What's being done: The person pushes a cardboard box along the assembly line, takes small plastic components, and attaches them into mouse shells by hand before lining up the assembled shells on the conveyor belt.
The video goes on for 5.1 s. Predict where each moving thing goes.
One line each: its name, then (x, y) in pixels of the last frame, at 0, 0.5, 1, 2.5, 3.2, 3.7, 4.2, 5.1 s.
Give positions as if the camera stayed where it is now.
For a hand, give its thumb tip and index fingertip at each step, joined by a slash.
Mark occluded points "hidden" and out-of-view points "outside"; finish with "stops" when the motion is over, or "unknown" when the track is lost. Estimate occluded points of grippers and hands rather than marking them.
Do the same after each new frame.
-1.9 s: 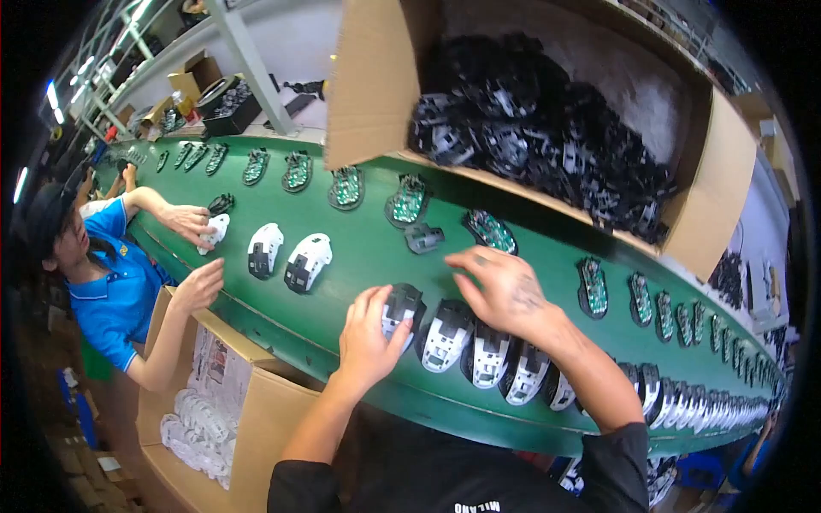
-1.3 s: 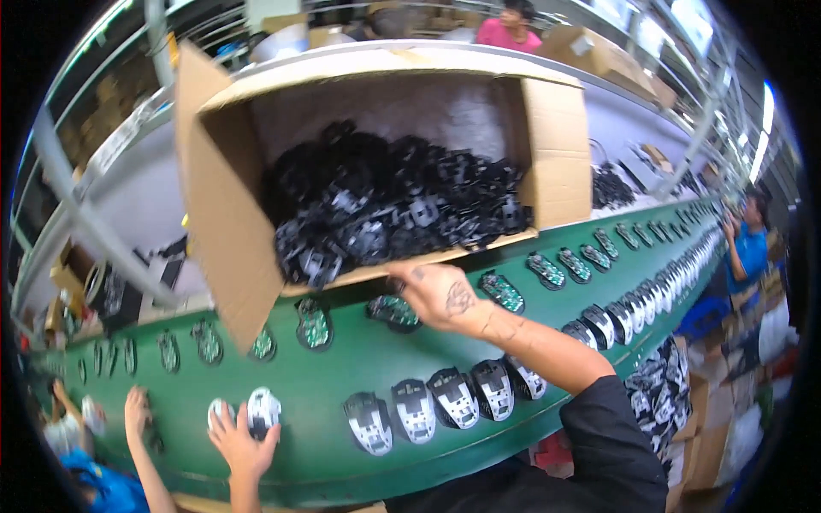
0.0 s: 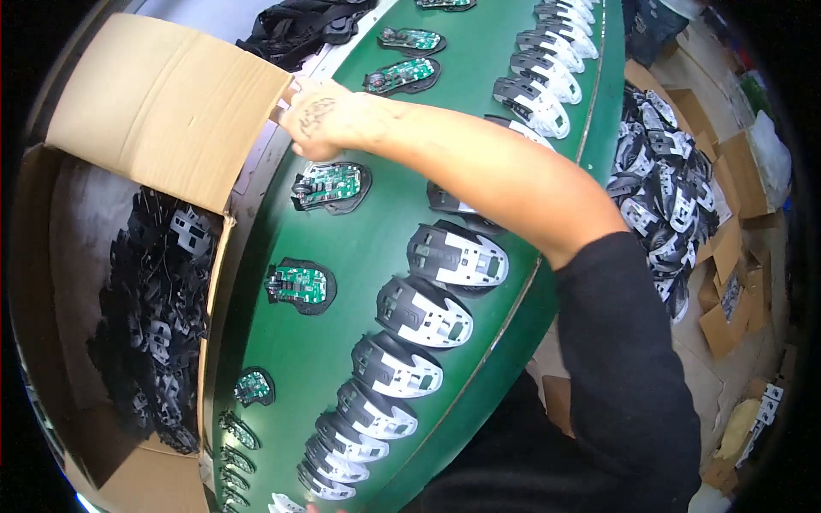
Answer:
left hand: (341, 508)/(311, 507) (404, 415)/(383, 413) (411, 450)/(392, 448) (391, 416)/(375, 412) (388, 419)/(374, 416) (386, 423)/(374, 419) unknown
right hand: (302, 141)/(280, 110) (250, 172)/(234, 160) (245, 167)/(232, 157) (259, 146)/(246, 139) (266, 148)/(253, 142) (268, 150)/(257, 145) (269, 146)/(259, 143) (432, 137)/(435, 137)

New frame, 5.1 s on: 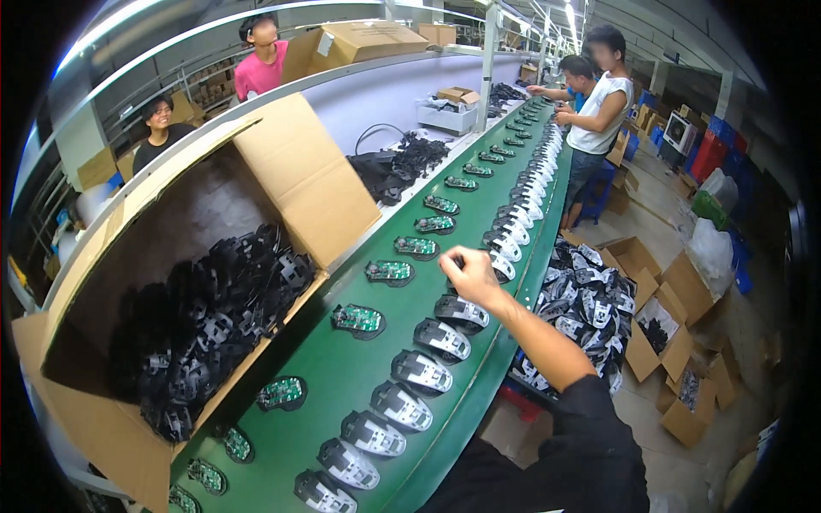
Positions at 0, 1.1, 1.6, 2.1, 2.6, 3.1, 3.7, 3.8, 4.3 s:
bunch of small black plastic parts: (455, 262) hidden outside (292, 506) stops
black plastic mouse insert: hidden hidden hidden (284, 501) (314, 509) hidden hidden hidden hidden
right hand: (443, 259)/(443, 261) outside outside (268, 491)/(277, 508) (323, 510)/(289, 502) (306, 499)/(291, 498) (349, 506)/(329, 507) (351, 512)/(331, 509) (310, 501)/(305, 498)

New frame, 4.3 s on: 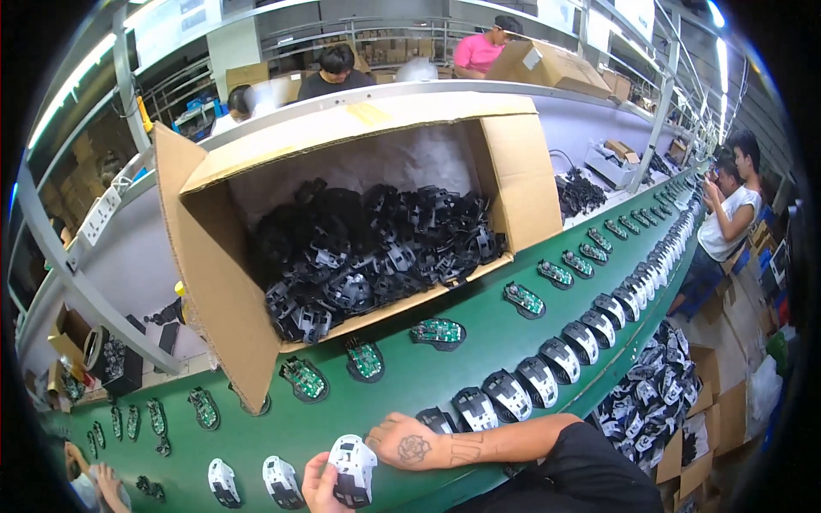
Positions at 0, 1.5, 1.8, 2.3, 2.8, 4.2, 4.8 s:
black and white mouse shell: (351, 469) hidden hidden (379, 479) (358, 471) hidden hidden
left hand: (327, 467)/(330, 454) (366, 509)/(321, 455) (365, 497)/(325, 457) (374, 504)/(337, 454) (353, 505)/(339, 459) (352, 492)/(341, 463) (360, 499)/(349, 465)
right hand: (382, 449)/(378, 444) (572, 389)/(583, 365) (573, 384)/(578, 369) (600, 159)/(613, 141) (581, 362)/(581, 353) (575, 353)/(576, 347) (582, 340)/(582, 331)

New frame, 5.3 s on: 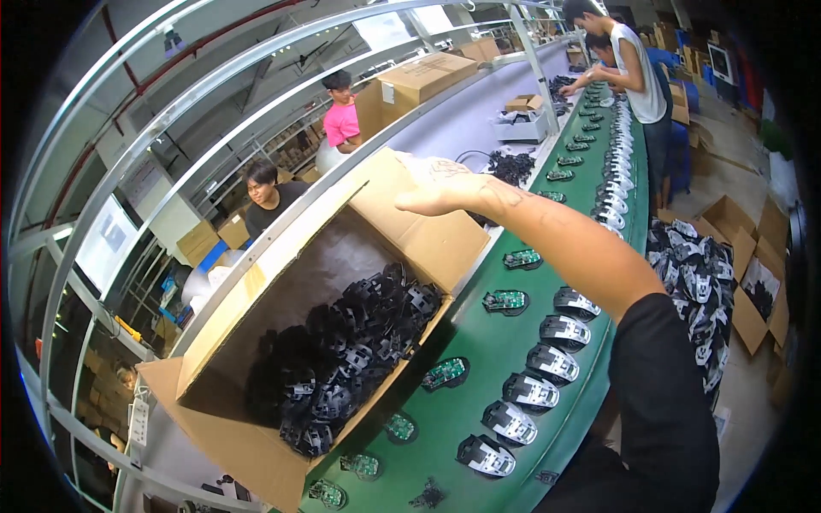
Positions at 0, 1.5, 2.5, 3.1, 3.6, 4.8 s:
left hand: outside outside (460, 506)/(450, 490) outside/(446, 507) outside/(437, 507) outside
right hand: (399, 204)/(403, 171) (557, 324)/(565, 321) (565, 318)/(569, 311) (572, 321)/(574, 316) (568, 320)/(570, 314) outside

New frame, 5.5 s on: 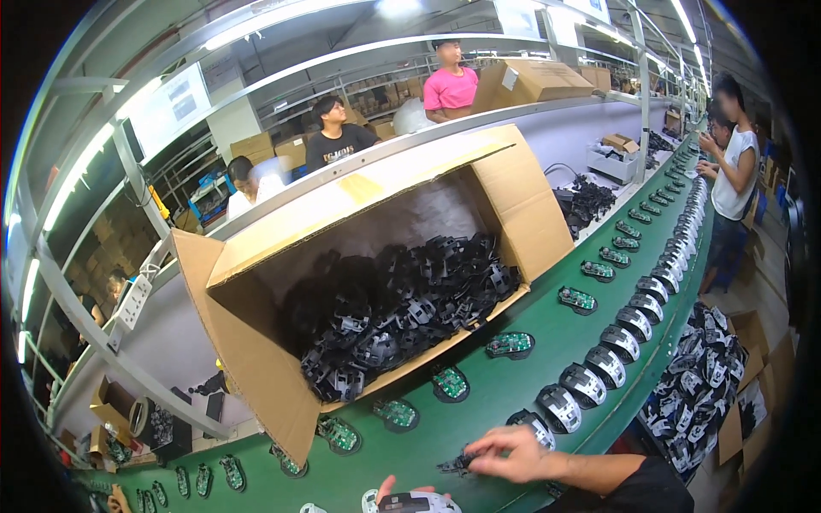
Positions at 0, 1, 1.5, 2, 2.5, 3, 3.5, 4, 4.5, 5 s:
black and white mouse shell: (418, 504) hidden hidden outside hidden hidden hidden hidden hidden hidden
left hand: outside/(396, 483) outside/(423, 489) outside/(415, 493) outside/(397, 492) outside outside outside/(443, 508) outside/(438, 499) outside/(441, 493) outside/(417, 477)
right hand: (473, 467)/(468, 452) (593, 371)/(593, 366) (599, 361)/(601, 353) (652, 293)/(655, 301) (643, 300)/(643, 293) (668, 289)/(679, 268) (671, 298)/(680, 278) (667, 304)/(681, 276) (588, 381)/(579, 371) (472, 511)/(465, 505)

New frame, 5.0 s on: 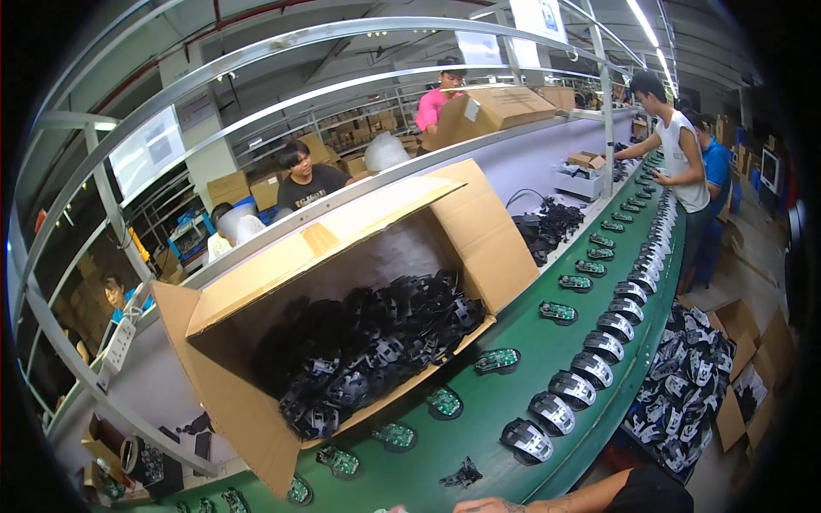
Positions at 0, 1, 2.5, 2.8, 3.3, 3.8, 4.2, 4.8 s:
black and white mouse shell: hidden outside outside outside outside outside (546, 462) (522, 446)
left hand: outside/(402, 507) outside/(375, 505) outside/(394, 502) outside/(399, 500) outside/(392, 507) outside outside outside
right hand: outside outside outside outside outside outside/(483, 507) (557, 477)/(566, 463) (527, 463)/(535, 438)

